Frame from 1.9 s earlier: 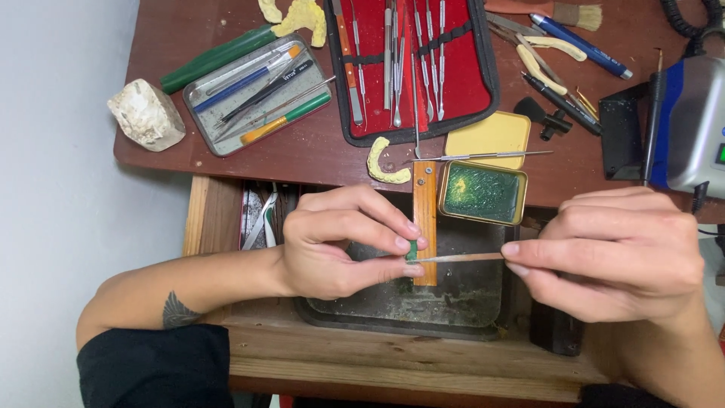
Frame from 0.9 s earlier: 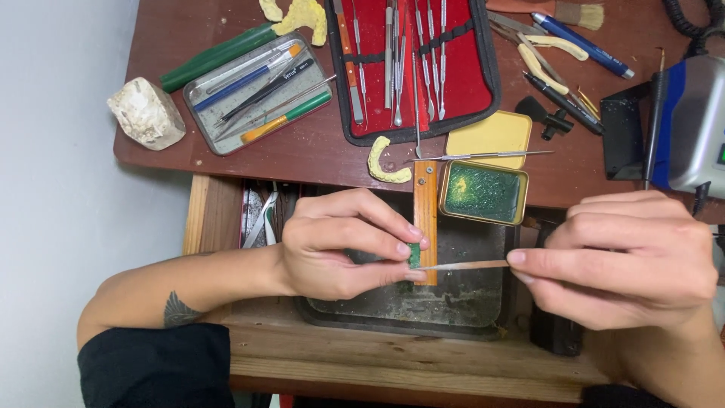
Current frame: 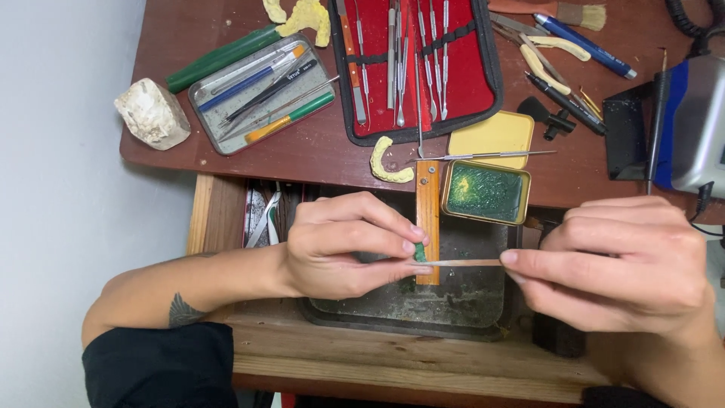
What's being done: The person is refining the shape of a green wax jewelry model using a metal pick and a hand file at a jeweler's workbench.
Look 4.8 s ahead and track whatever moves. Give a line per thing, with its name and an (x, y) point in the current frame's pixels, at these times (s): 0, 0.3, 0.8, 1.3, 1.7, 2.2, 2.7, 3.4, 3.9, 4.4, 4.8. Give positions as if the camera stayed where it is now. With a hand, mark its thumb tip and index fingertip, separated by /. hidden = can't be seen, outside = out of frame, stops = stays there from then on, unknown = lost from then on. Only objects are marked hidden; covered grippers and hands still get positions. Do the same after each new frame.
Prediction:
small green wax model: (419, 253) (419, 250) (419, 263) (422, 264) (422, 267) (423, 270) (423, 274) (427, 273) (427, 276) stops
slim metal hand file: (462, 263) (453, 261) (485, 252) (466, 271) (448, 268) (452, 271) (464, 266) (439, 280) (441, 285) (463, 283) (440, 285)
left hand: (425, 269)/(409, 251) (425, 266)/(409, 248) (424, 284)/(420, 250) (419, 266)/(421, 251) (427, 278)/(432, 258) (423, 272)/(428, 260) (426, 282)/(423, 260) (420, 276)/(424, 275) (424, 279)/(428, 278) stops
right hand: (506, 263)/(508, 257) (494, 261)/(497, 255) (524, 249)/(530, 242) (508, 270)/(513, 260) (494, 264)/(494, 256) (496, 269)/(495, 258) (505, 264)/(511, 252) (481, 273)/(485, 268) (484, 279)/(487, 273) (505, 277)/(511, 272) (485, 284)/(488, 273)

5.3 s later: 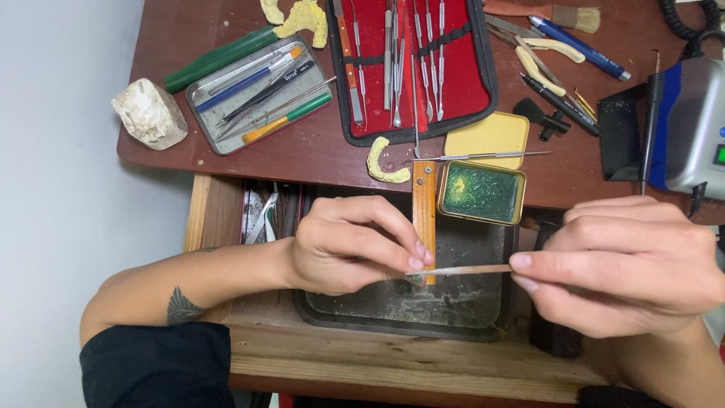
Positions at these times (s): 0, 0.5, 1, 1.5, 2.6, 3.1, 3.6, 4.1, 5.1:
slim metal hand file: (468, 270) (450, 269) (444, 268) (448, 274) (439, 270) (465, 276) (447, 273) (453, 272) (466, 274)
right hand: (509, 272)/(516, 257) (491, 261)/(502, 261) (484, 267)/(490, 260) (491, 271)/(495, 263) (477, 271)/(484, 264) (507, 271)/(514, 266) (488, 268)/(497, 266) (494, 272)/(501, 262) (509, 270)/(515, 264)

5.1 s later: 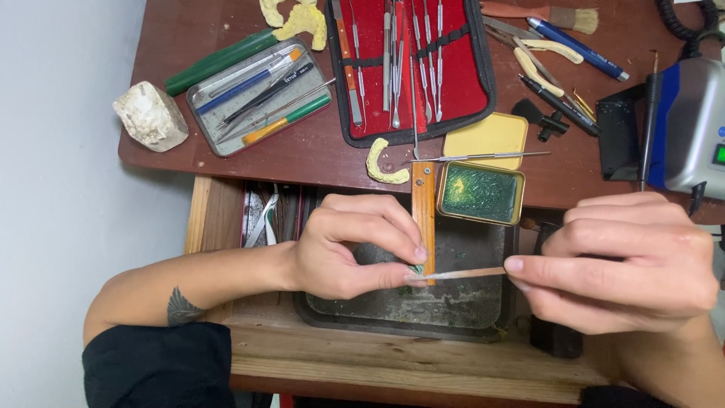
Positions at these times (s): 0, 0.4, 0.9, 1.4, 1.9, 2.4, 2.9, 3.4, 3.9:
small green wax model: (416, 269) (417, 269) (417, 269) (415, 260) (412, 250) (417, 250) stops
slim metal hand file: (464, 273) (457, 274) (448, 272) (441, 266) (480, 242) (473, 248) (458, 262) (482, 248) (455, 254)
left hand: (419, 278)/(418, 260) (420, 282)/(421, 260) (425, 287)/(422, 263) (422, 280)/(422, 259) (410, 276)/(411, 240) (416, 271)/(412, 244) (414, 270)/(417, 241) (415, 270)/(413, 241) (414, 274)/(414, 250)
right hand: (507, 269)/(513, 263) (500, 268)/(502, 264) (493, 272)/(494, 261) (484, 269)/(486, 256) (520, 242)/(526, 232) (511, 247)/(524, 241) (501, 266)/(510, 257) (525, 251)/(529, 238) (492, 255)/(503, 250)

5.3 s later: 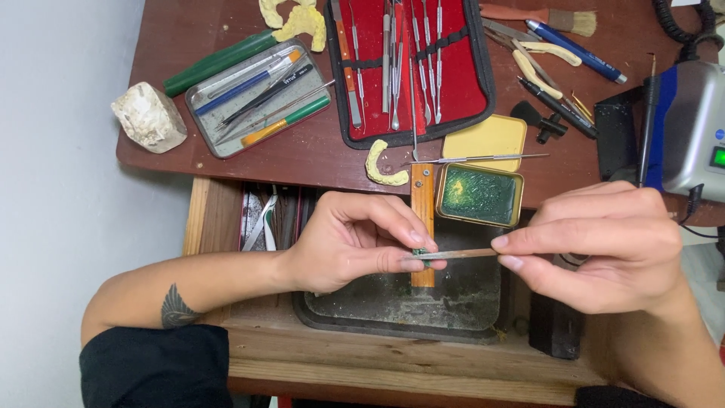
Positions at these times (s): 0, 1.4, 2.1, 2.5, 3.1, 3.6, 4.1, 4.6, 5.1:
small green wax model: (419, 254) (403, 250) (405, 250) (408, 254) (409, 255) (410, 256) (415, 260) hidden hidden
slim metal hand file: (455, 254) (481, 261) (468, 267) (447, 267) (470, 269) (445, 266) (425, 269) stops
left hand: (413, 269)/(413, 249) (407, 279)/(390, 262) (414, 279)/(387, 257) (412, 285)/(387, 235) (411, 281)/(385, 228) (416, 285)/(388, 236) (420, 285)/(396, 248) stops
right hand: (500, 254)/(501, 237) (522, 268)/(527, 256) (518, 283)/(516, 261) (494, 289)/(497, 270) (509, 273)/(519, 264) (487, 268)/(495, 263) (468, 273)/(472, 266) stops

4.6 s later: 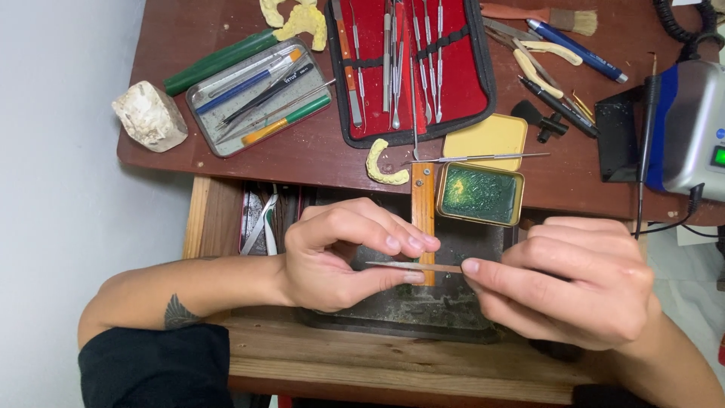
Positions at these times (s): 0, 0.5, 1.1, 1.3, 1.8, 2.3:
slim metal hand file: (424, 266) (427, 267) (466, 267) (450, 267) (435, 273) (471, 262)
right hand: (467, 272)/(468, 261) (467, 273)/(469, 261) (513, 264)/(517, 253) (496, 266)/(499, 254) (478, 275)/(473, 261) (511, 266)/(521, 252)

